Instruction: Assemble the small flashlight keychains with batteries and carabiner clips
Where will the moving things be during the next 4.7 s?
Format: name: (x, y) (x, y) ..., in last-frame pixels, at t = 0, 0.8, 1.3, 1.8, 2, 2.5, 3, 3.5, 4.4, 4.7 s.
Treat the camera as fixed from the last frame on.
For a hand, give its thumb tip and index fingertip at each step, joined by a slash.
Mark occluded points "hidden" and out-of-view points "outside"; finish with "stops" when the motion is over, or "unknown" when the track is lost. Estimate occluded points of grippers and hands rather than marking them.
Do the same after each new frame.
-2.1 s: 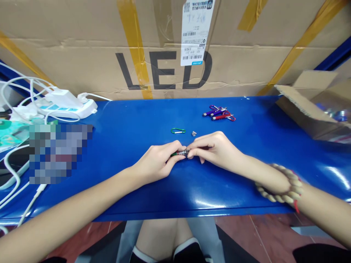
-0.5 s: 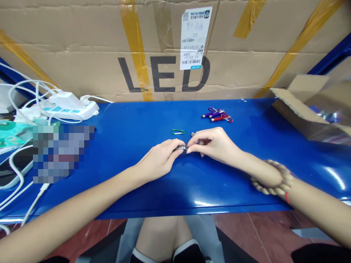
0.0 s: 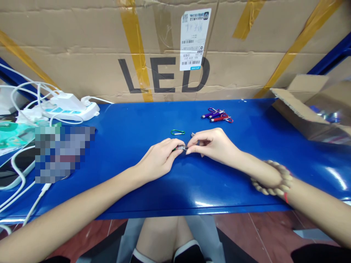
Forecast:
green mini flashlight body: (179, 148) (179, 147) (178, 147) (180, 154) (179, 156) (180, 153) (182, 152) (182, 157) (182, 150) (180, 151)
silver flashlight end cap: (185, 148) (185, 148) (184, 146) (187, 154) (186, 155) (184, 152) (187, 152) (187, 156) (186, 152) (185, 150)
left hand: (182, 149)/(186, 150) (181, 149)/(185, 149) (182, 149)/(184, 148) (182, 156)/(183, 158) (180, 157)/(181, 160) (182, 154)/(184, 153) (183, 153)/(185, 156) (182, 159)/(182, 161) (184, 153)/(190, 149) (183, 153)/(188, 149)
right hand: (185, 150)/(188, 150) (184, 151)/(188, 149) (186, 149)/(185, 140) (185, 154)/(190, 156) (184, 154)/(189, 157) (184, 151)/(184, 153) (185, 152)/(187, 152) (188, 155)/(192, 163) (185, 146)/(193, 163) (183, 151)/(191, 165)

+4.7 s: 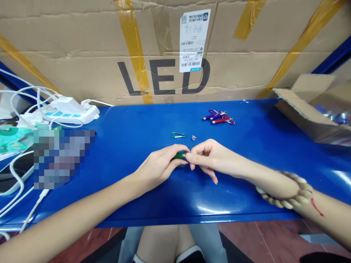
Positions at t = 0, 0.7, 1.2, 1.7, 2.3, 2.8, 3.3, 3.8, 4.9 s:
green mini flashlight body: (180, 156) (179, 154) (180, 157) (182, 155) (181, 158) (174, 151) (169, 148) (154, 178) (158, 184)
silver flashlight end cap: (185, 155) (184, 154) (185, 156) (187, 155) (187, 158) (183, 152) (177, 147) hidden hidden
left hand: (184, 158)/(189, 154) (183, 155)/(187, 154) (184, 158)/(187, 160) (183, 157)/(189, 158) (183, 159)/(186, 160) (181, 153)/(182, 151) (176, 150)/(177, 144) (160, 185)/(163, 180) (163, 185)/(172, 178)
right hand: (183, 156)/(191, 171) (190, 157)/(187, 156) (188, 157)/(189, 160) (187, 157)/(190, 157) (186, 159)/(190, 161) (183, 156)/(184, 151) (177, 150)/(180, 146) (157, 193)/(165, 174) (159, 188)/(168, 195)

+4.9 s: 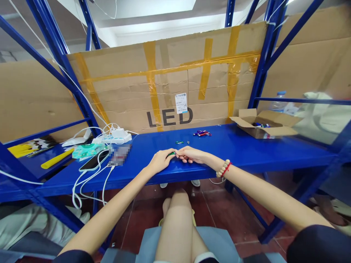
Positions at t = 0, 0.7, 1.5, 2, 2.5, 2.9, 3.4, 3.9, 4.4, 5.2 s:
green mini flashlight body: (172, 153) (173, 156) (171, 155) (172, 156) (172, 156) (171, 154) (170, 156) (172, 154) (173, 157) (169, 137)
left hand: (175, 154)/(178, 154) (175, 157)/(177, 158) (173, 154)/(176, 155) (174, 157)/(177, 157) (175, 157)/(176, 158) (173, 155)/(175, 154) (174, 157)/(176, 160) (174, 155)/(175, 158) (174, 160)/(176, 160) (171, 140)/(171, 144)
right hand: (173, 153)/(177, 158) (175, 155)/(177, 155) (171, 155)/(176, 156) (174, 156)/(176, 156) (173, 155)/(176, 157) (171, 152)/(179, 158) (176, 155)/(174, 157) (176, 151)/(177, 154) (177, 157)/(182, 161) (174, 137)/(179, 140)

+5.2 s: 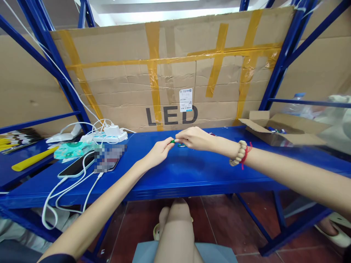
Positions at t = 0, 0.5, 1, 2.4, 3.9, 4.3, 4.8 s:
green mini flashlight body: (172, 141) (174, 150) (173, 148) (170, 151) (172, 156) (173, 154) (169, 148)
silver flashlight end cap: hidden hidden hidden (175, 150) (177, 155) (188, 150) (199, 146)
left hand: (174, 145)/(174, 150) (173, 152)/(175, 153) (173, 150)/(178, 148) (175, 152)/(174, 152) (177, 157)/(176, 157) (178, 156)/(180, 155) (173, 148)/(174, 148)
right hand: (177, 141)/(183, 146) (178, 153)/(183, 153) (176, 149)/(180, 150) (173, 148)/(176, 155) (175, 156)/(178, 158) (175, 155)/(182, 159) (201, 145)/(201, 145)

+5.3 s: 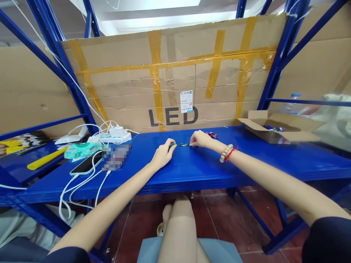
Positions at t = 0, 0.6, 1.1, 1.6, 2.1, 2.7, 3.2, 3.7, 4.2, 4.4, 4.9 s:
small silver metal piece: (193, 145) (193, 145) (193, 145) hidden hidden (187, 143) (186, 145) (187, 141) (184, 142) (183, 143) (179, 145)
right hand: (193, 146)/(192, 145) outside/(265, 235) (191, 199)/(184, 184) (189, 147)/(183, 145) (190, 145)/(191, 143) (187, 145)/(184, 142) (186, 146)/(186, 144) (188, 142)/(186, 139) (179, 146)/(175, 147) (178, 146)/(175, 149) (177, 148)/(178, 144)

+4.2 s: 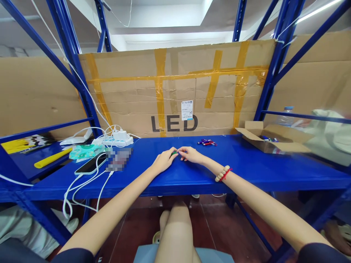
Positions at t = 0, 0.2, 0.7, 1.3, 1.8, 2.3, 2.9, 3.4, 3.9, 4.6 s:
small silver metal piece: (184, 148) (182, 149) (179, 151) (178, 150) (180, 154) (180, 153) (179, 152) (179, 155) stops

